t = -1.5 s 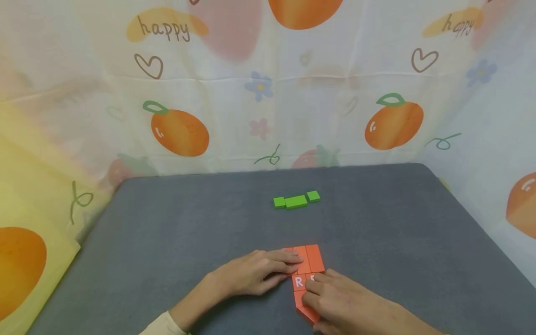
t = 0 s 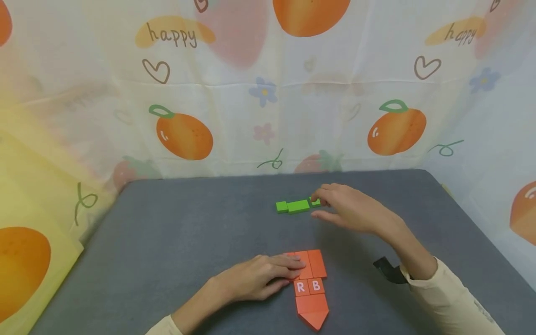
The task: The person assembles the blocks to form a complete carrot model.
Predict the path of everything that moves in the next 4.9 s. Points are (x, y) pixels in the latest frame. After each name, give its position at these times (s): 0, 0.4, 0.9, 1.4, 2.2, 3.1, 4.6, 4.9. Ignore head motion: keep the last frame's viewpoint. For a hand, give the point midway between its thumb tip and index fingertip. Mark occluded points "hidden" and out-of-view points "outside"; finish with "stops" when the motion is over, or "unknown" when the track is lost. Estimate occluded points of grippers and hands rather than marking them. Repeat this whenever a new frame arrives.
long green rectangular block: (298, 206) (298, 206) (298, 207) (304, 214) (298, 236) (300, 246) stops
small green square block: (315, 201) (315, 201) (315, 201) (315, 201) (315, 201) (315, 201) (319, 208) (319, 217)
right hand: (307, 212) (299, 203) (297, 209) (305, 216) (301, 234) (298, 239) (314, 207) (315, 218)

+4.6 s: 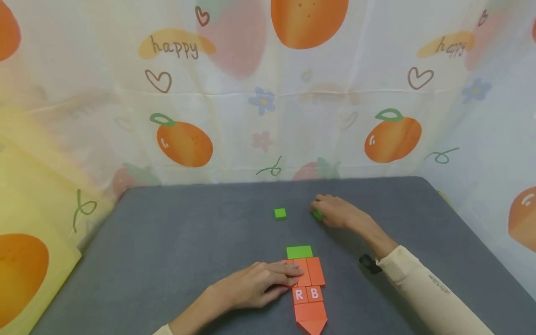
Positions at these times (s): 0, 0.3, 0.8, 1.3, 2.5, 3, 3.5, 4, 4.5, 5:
small green square block: (317, 214) (318, 223) (313, 240) (313, 243) (312, 243) (313, 242) hidden hidden hidden hidden
left hand: (287, 288) (287, 288) (287, 288) (287, 288) (287, 289) (287, 289) (287, 289) (286, 290) (289, 287) (279, 214)
right hand: (312, 213) (314, 224) (308, 241) (306, 244) (307, 244) (309, 243) (315, 267) (313, 274) stops

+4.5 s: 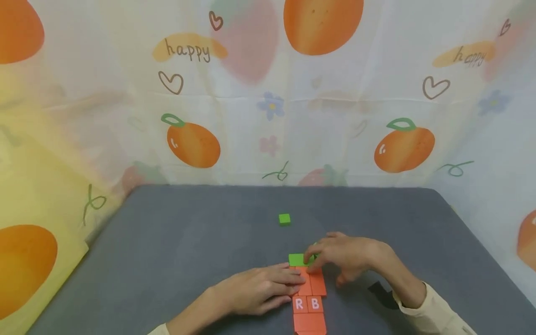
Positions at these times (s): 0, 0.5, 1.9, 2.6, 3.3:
small green square block: (284, 220) (284, 220) (283, 249) stops
left hand: (290, 294) (283, 219) (281, 250) (286, 249) (287, 258)

